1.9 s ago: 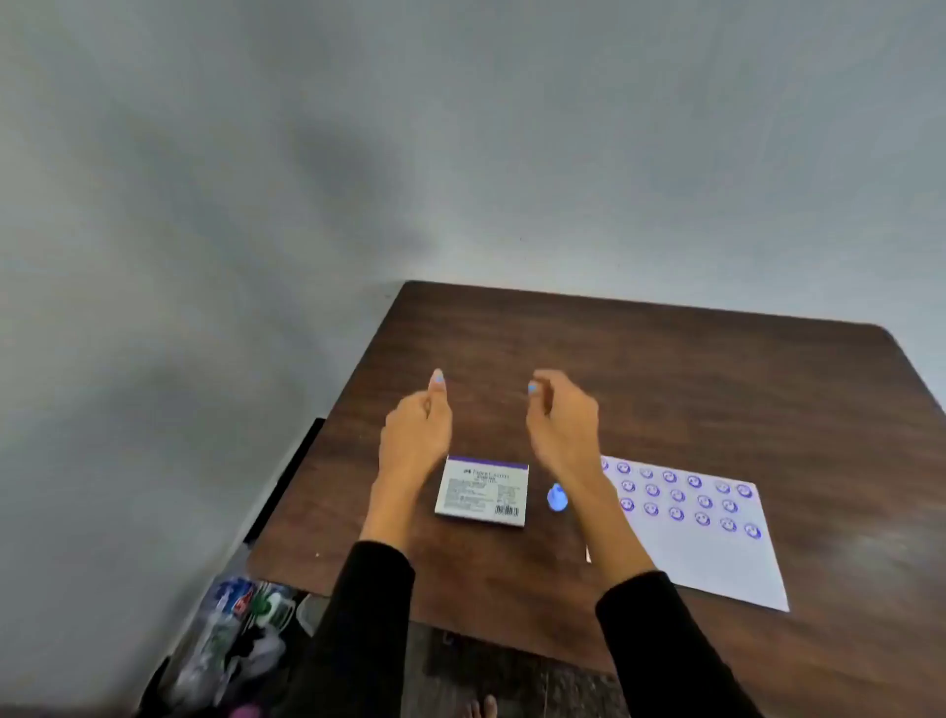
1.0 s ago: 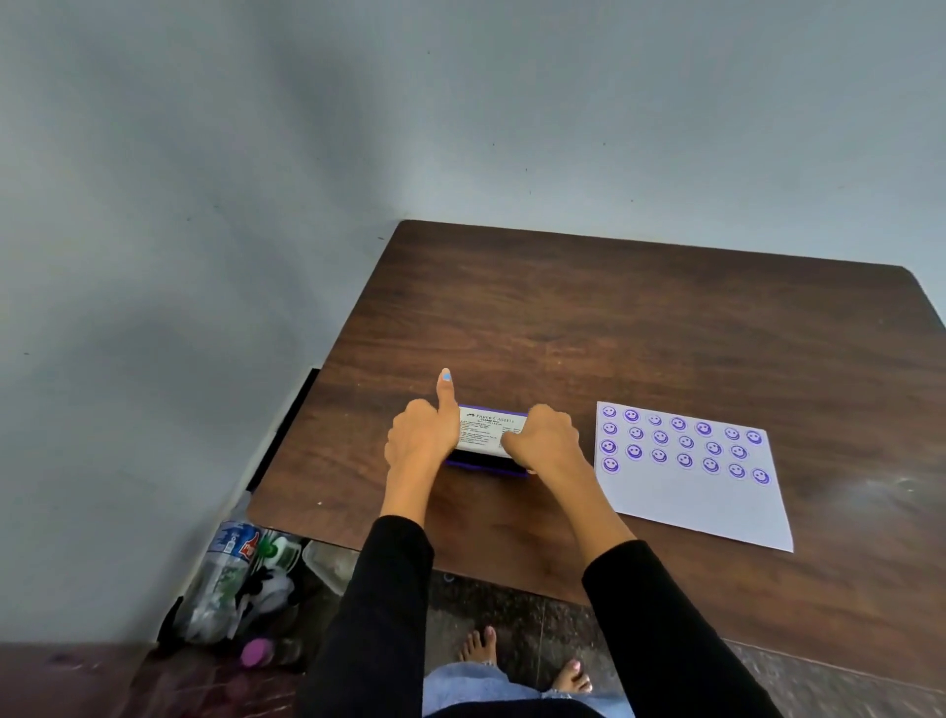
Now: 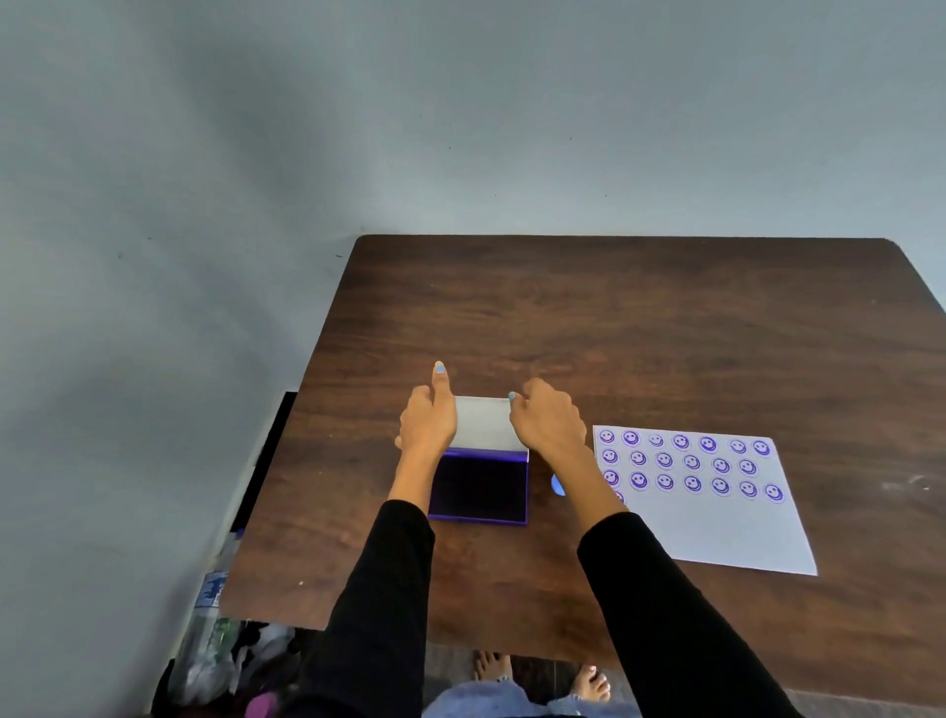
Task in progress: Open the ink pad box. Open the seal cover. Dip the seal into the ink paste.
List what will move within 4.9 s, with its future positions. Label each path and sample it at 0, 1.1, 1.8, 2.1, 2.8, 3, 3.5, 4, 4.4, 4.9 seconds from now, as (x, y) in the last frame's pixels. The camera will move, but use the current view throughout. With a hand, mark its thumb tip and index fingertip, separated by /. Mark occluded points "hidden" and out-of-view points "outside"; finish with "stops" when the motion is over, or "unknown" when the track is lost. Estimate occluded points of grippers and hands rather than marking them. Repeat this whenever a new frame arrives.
small blue seal stamp: (557, 483) (573, 461) (583, 450) (584, 455) (609, 409) (614, 409) (557, 430) (504, 454) (481, 484) (481, 484)
round blue seal cap: hidden (569, 476) (581, 471) (582, 477) (590, 496) (591, 512) stops
left hand: (435, 364)/(440, 396) (572, 465)/(553, 447) (579, 463)/(560, 446) (579, 467)/(562, 449) (585, 489)/(573, 462) (593, 507)/(569, 456) (539, 517)/(409, 470) (536, 529)/(420, 482) (519, 527)/(423, 482) (511, 526)/(424, 480)
right hand: (516, 391)/(525, 400) (574, 447)/(573, 449) (572, 447)/(583, 441) (571, 454)/(580, 448) (616, 413)/(602, 399) (614, 412)/(604, 406) (558, 419)/(551, 418) (505, 448)/(511, 442) (471, 486)/(481, 470) (471, 486)/(481, 468)

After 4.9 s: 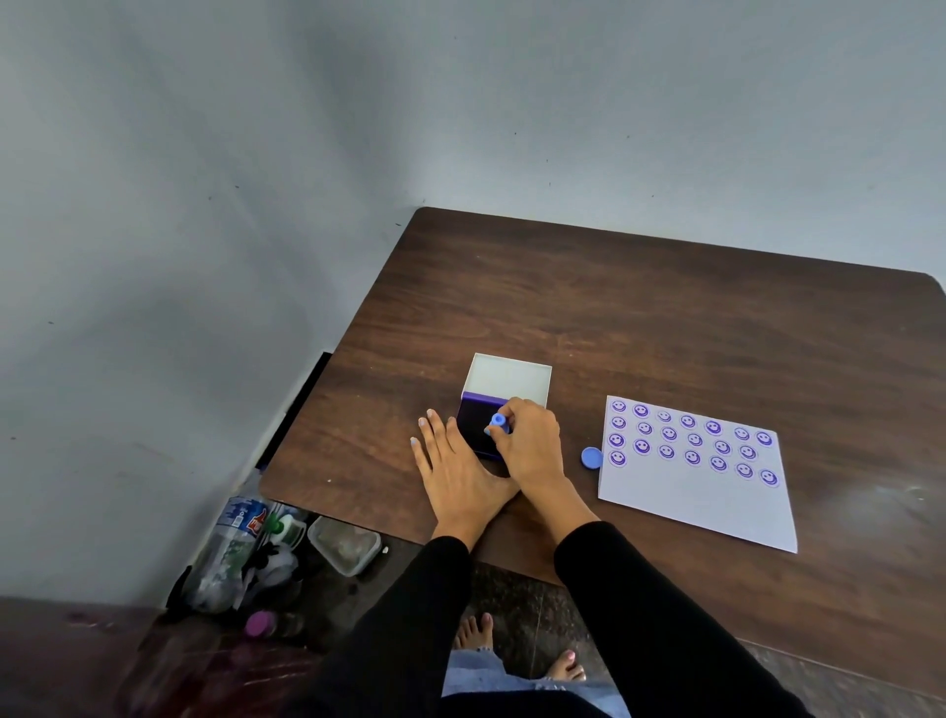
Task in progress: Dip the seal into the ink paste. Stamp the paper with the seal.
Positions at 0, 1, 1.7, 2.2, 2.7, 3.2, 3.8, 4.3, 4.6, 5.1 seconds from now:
small blue seal stamp: (498, 423) (695, 428) (698, 459) (660, 465) (647, 465) (641, 463) (642, 464) (698, 445) (765, 424) (752, 414)
left hand: (519, 462)/(447, 417) (598, 484)/(582, 452) (620, 474)/(611, 439) (622, 476)/(609, 435) (625, 471)/(609, 434) (625, 482)/(610, 434) (626, 488)/(610, 433) (629, 487)/(610, 436) (603, 474)/(572, 417) (585, 461)/(577, 443)
right hand: (489, 424)/(501, 411) (690, 423)/(706, 422) (709, 459)/(700, 458) (660, 460)/(672, 458) (639, 463)/(652, 457) (633, 464)/(647, 459) (630, 461)/(644, 462) (684, 431)/(691, 444) (761, 407)/(757, 421) (751, 399)/(742, 410)

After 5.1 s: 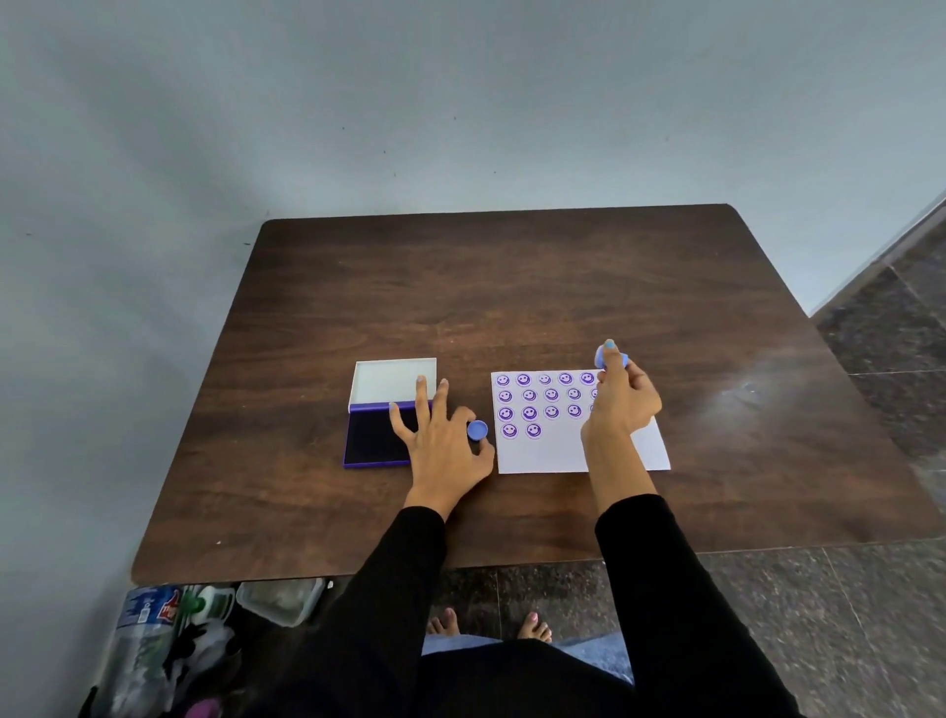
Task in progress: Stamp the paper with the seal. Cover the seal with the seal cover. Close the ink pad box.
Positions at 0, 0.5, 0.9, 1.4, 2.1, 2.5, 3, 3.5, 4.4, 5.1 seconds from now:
purple ink pad box with white lid: (389, 413) (389, 413) (389, 413) (389, 413) (389, 413) (389, 413) (384, 399) (374, 398) (384, 437) (400, 425)
small blue seal stamp: (610, 358) (507, 322) (460, 332) (449, 336) (445, 342) (460, 385) (457, 398) stops
round blue seal cap: (477, 429) (463, 352) (446, 342) (438, 345) (441, 351) (462, 399) hidden hidden hidden (462, 404)
left hand: (483, 441)/(473, 425) (474, 350)/(459, 346) (451, 344)/(442, 327) (443, 353)/(428, 333) (447, 359)/(436, 339) (399, 373)/(389, 351) (349, 346)/(345, 377) (317, 328)/(334, 364) (319, 393)/(340, 445) (338, 382)/(356, 431)
right hand: (606, 345)/(602, 357) (503, 317)/(502, 321) (456, 332)/(448, 333) (446, 340)/(445, 331) (445, 340)/(445, 344) (467, 397)/(462, 385) (419, 358)/(444, 355) (412, 328)/(429, 330) (424, 450)/(432, 441) (465, 403)/(486, 377)

